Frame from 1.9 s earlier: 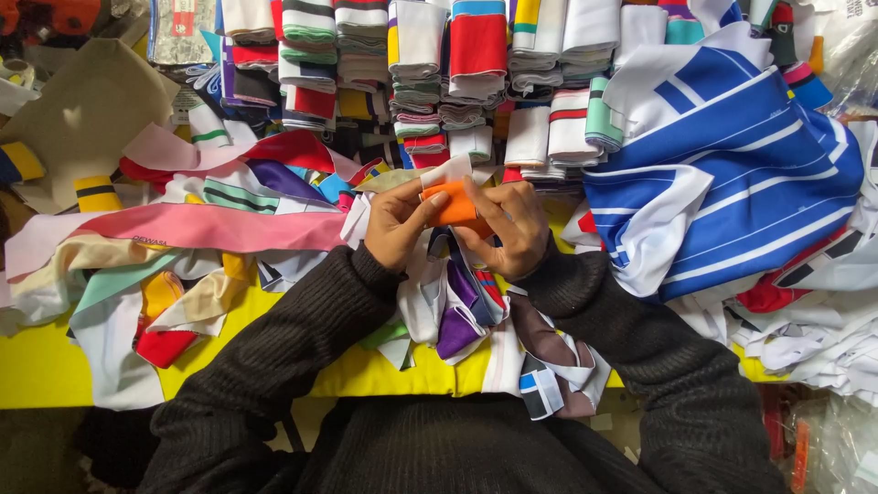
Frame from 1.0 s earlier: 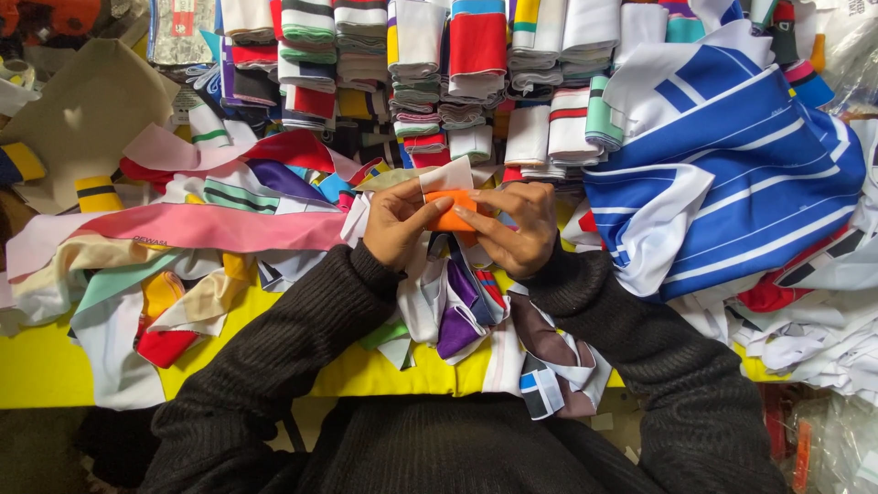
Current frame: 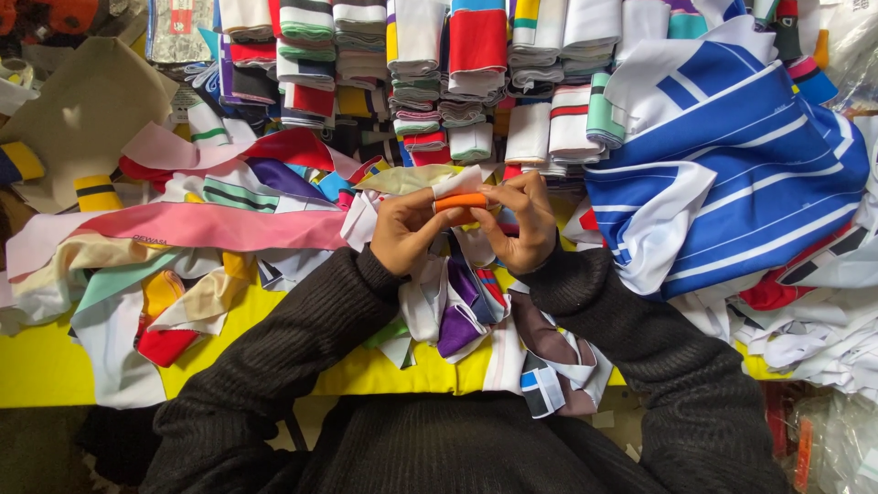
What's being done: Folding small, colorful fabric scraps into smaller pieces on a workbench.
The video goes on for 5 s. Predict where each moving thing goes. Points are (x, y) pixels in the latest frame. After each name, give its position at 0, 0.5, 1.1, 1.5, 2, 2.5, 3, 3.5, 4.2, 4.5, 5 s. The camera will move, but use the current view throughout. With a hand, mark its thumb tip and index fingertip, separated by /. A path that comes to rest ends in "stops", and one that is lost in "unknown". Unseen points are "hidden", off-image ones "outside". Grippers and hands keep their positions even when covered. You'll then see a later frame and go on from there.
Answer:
orange and white fabric strip: (460, 195) (440, 184) (450, 195) (454, 205) (458, 202) (448, 199) (446, 199) (464, 206) stops
left hand: (457, 210)/(458, 178) (437, 187)/(435, 163) (444, 190)/(447, 170) (448, 205)/(459, 182) (466, 218)/(469, 184) (452, 199)/(453, 168) (449, 201)/(452, 173) (443, 213)/(466, 188) (455, 207)/(458, 195) (457, 210)/(457, 187) (470, 222)/(469, 219)
right hand: (476, 208)/(482, 189) (452, 230)/(464, 183) (475, 212)/(467, 211) (472, 220)/(469, 208) (478, 214)/(475, 196) (471, 226)/(469, 178) (472, 214)/(461, 211) (479, 210)/(480, 192) (488, 211)/(492, 182) (476, 206)/(485, 202) (476, 208)/(487, 174)

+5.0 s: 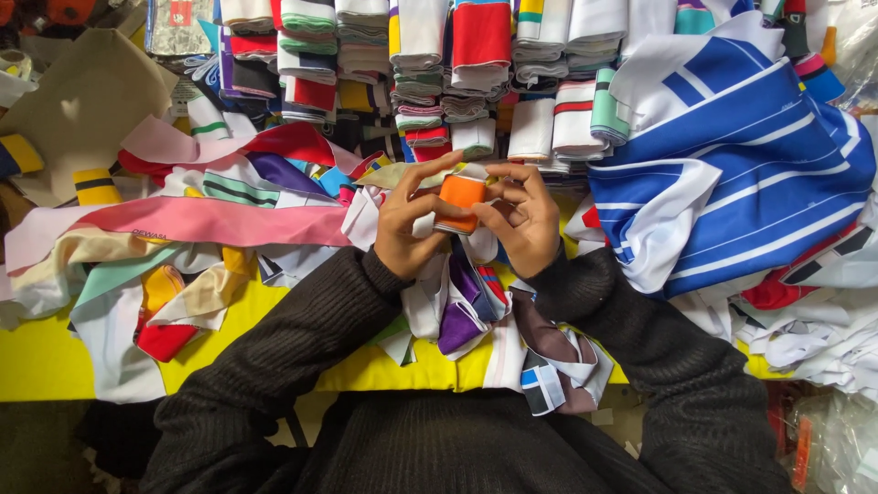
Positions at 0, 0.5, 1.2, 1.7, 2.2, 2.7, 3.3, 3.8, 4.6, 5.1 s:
orange and white fabric strip: (460, 200) (457, 197) (455, 191) (463, 182) (538, 124) (524, 128) (505, 136) (505, 131) (497, 145) (497, 151)
left hand: (471, 218)/(470, 216) (463, 209)/(434, 143) (453, 207)/(408, 143) (453, 207)/(406, 133) (485, 187)/(494, 158) (483, 197)/(488, 147) (490, 209)/(491, 146) (491, 208)/(491, 133) (490, 211)/(484, 137) (489, 212)/(486, 140)
right hand: (476, 204)/(488, 170) (468, 206)/(479, 175) (462, 216)/(452, 215) (477, 206)/(470, 207) (551, 141)/(544, 139) (509, 151)/(508, 159) (495, 157)/(490, 156) (515, 158)/(501, 151) (509, 156)/(515, 163) (517, 155)/(515, 143)

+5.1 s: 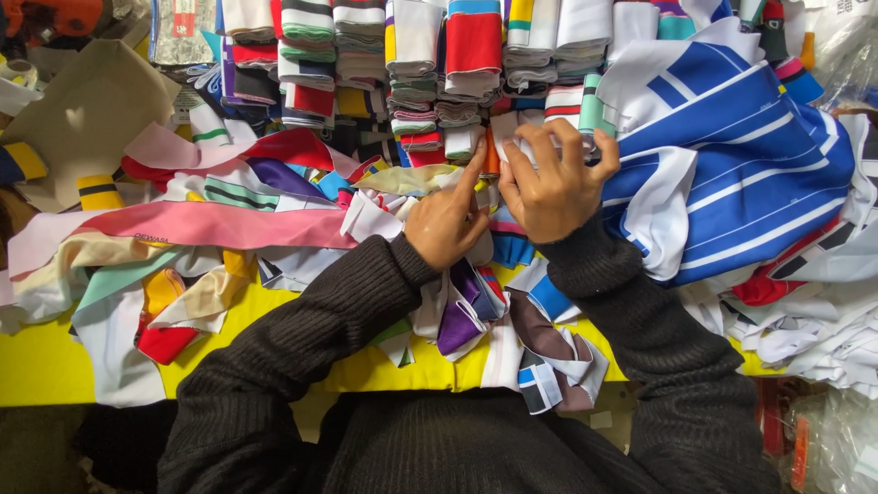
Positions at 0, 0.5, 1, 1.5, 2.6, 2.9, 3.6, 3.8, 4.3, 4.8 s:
blue and pink fabric strip: (512, 243) (512, 243) (512, 243) (485, 234) (476, 210) (480, 241) (455, 181) (451, 177) stops
left hand: (485, 213)/(481, 142) (477, 208)/(492, 150) (467, 240)/(462, 210) (472, 228)/(472, 203) (451, 212)/(447, 250) (447, 194)/(497, 225) (437, 154)/(456, 151) (442, 165)/(451, 145) (452, 164)/(459, 141) (460, 181)/(460, 146)
right hand: (511, 156)/(509, 145) (534, 141)/(510, 134) (492, 189)/(488, 184) (476, 226)/(486, 218) (462, 208)/(474, 202) (464, 234)/(467, 224) (467, 200)/(461, 193) (479, 186)/(471, 180) (468, 217)/(454, 207) (457, 204)/(482, 179)

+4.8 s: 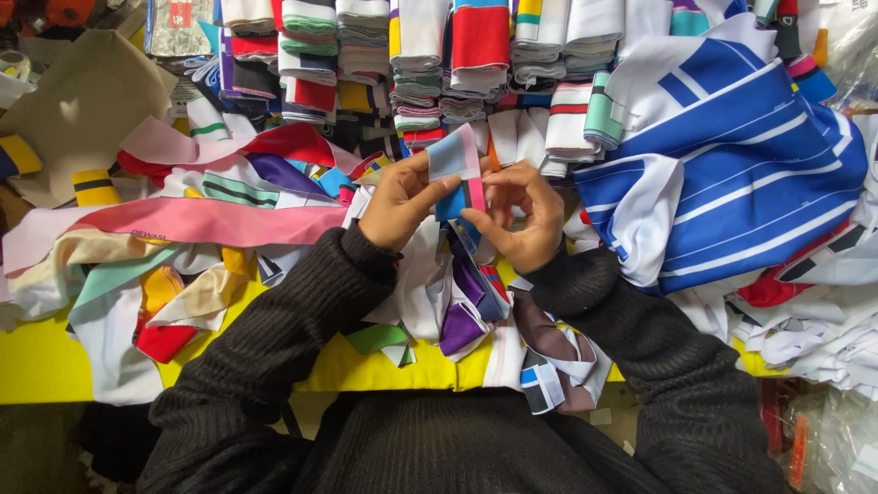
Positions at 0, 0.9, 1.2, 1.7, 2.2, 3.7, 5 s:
blue and pink fabric strip: (456, 176) (450, 197) (452, 179) (455, 176) (445, 174) (438, 164) (457, 181)
left hand: (464, 182)/(464, 146) (450, 167)/(472, 155) (434, 160)/(455, 143) (467, 187)/(468, 142) (456, 179)/(460, 146) (451, 162)/(458, 137) (442, 165)/(453, 161)
right hand: (461, 206)/(487, 180) (467, 243)/(454, 234) (478, 207)/(469, 200) (470, 199)/(471, 180) (466, 204)/(455, 200) (439, 231)/(464, 158) (485, 193)/(475, 190)

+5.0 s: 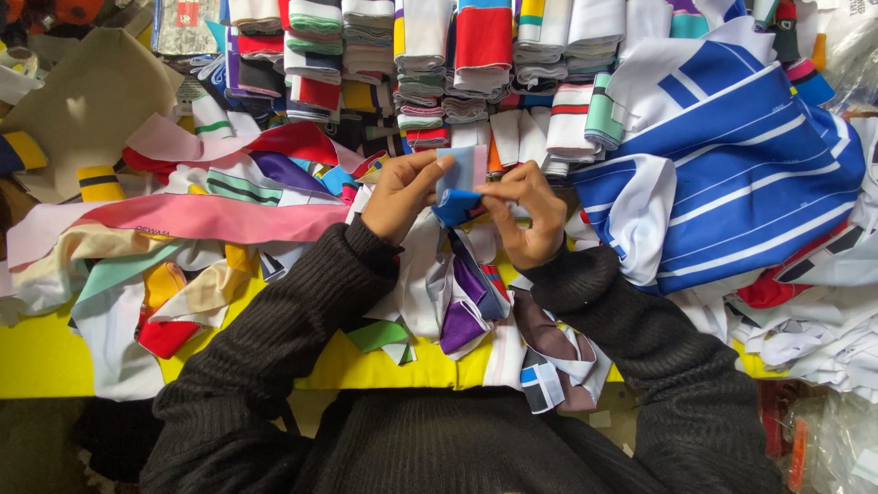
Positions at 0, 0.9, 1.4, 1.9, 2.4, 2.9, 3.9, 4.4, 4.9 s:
blue and pink fabric strip: (460, 181) (458, 162) (454, 160) (450, 173) (469, 161) (457, 161) (444, 164) (454, 148) (447, 151)
left hand: (444, 166)/(455, 162) (464, 161)/(468, 132) (458, 165)/(454, 130) (444, 157)/(449, 138) (481, 171)/(497, 144) (458, 159)/(464, 140) (453, 145)/(470, 129) (455, 155)/(463, 123) (447, 155)/(451, 121)
right hand: (488, 193)/(477, 190) (478, 163)/(467, 146) (473, 183)/(453, 174) (470, 213)/(447, 201) (482, 174)/(478, 164) (457, 189)/(463, 154) (467, 198)/(450, 193) (479, 186)/(524, 127) (453, 202)/(486, 132)

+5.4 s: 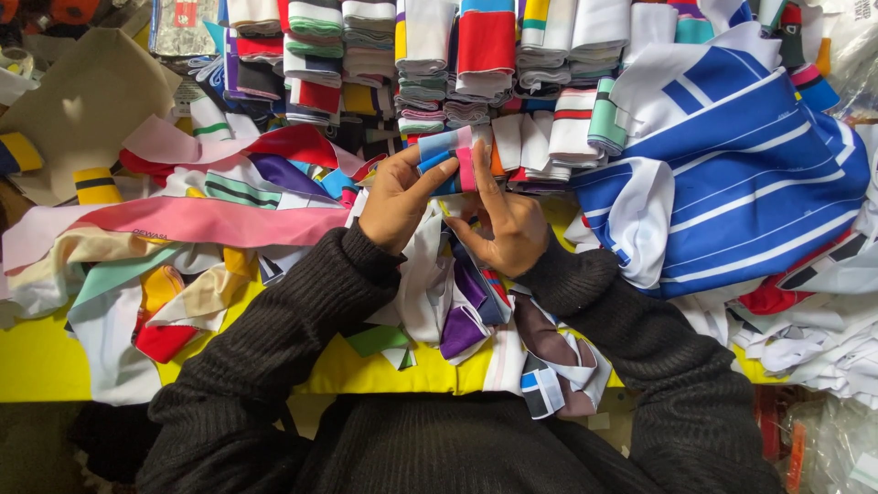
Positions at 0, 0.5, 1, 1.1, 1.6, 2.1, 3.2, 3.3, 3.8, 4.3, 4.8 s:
blue and pink fabric strip: (447, 163) (455, 178) (455, 182) (456, 174) (466, 175) (453, 167) (459, 165) (450, 155) (449, 159) (458, 169) (476, 171)
left hand: (460, 162)/(462, 133) (465, 176)/(472, 158) (471, 171)/(478, 155) (469, 176)/(472, 153) (457, 170)/(473, 149) (460, 170)/(464, 140) (457, 159)/(464, 133) (442, 150)/(450, 122) (450, 156)/(452, 123) (465, 181)/(464, 137) (479, 182)/(490, 145)
right hand: (451, 214)/(481, 147) (478, 194)/(463, 194) (473, 211)/(464, 202) (479, 206)/(470, 193) (488, 180)/(493, 174) (466, 197)/(461, 180) (472, 194)/(515, 130) (468, 203)/(530, 131) (460, 202)/(481, 160) (474, 194)/(470, 184) (496, 175)/(493, 167)

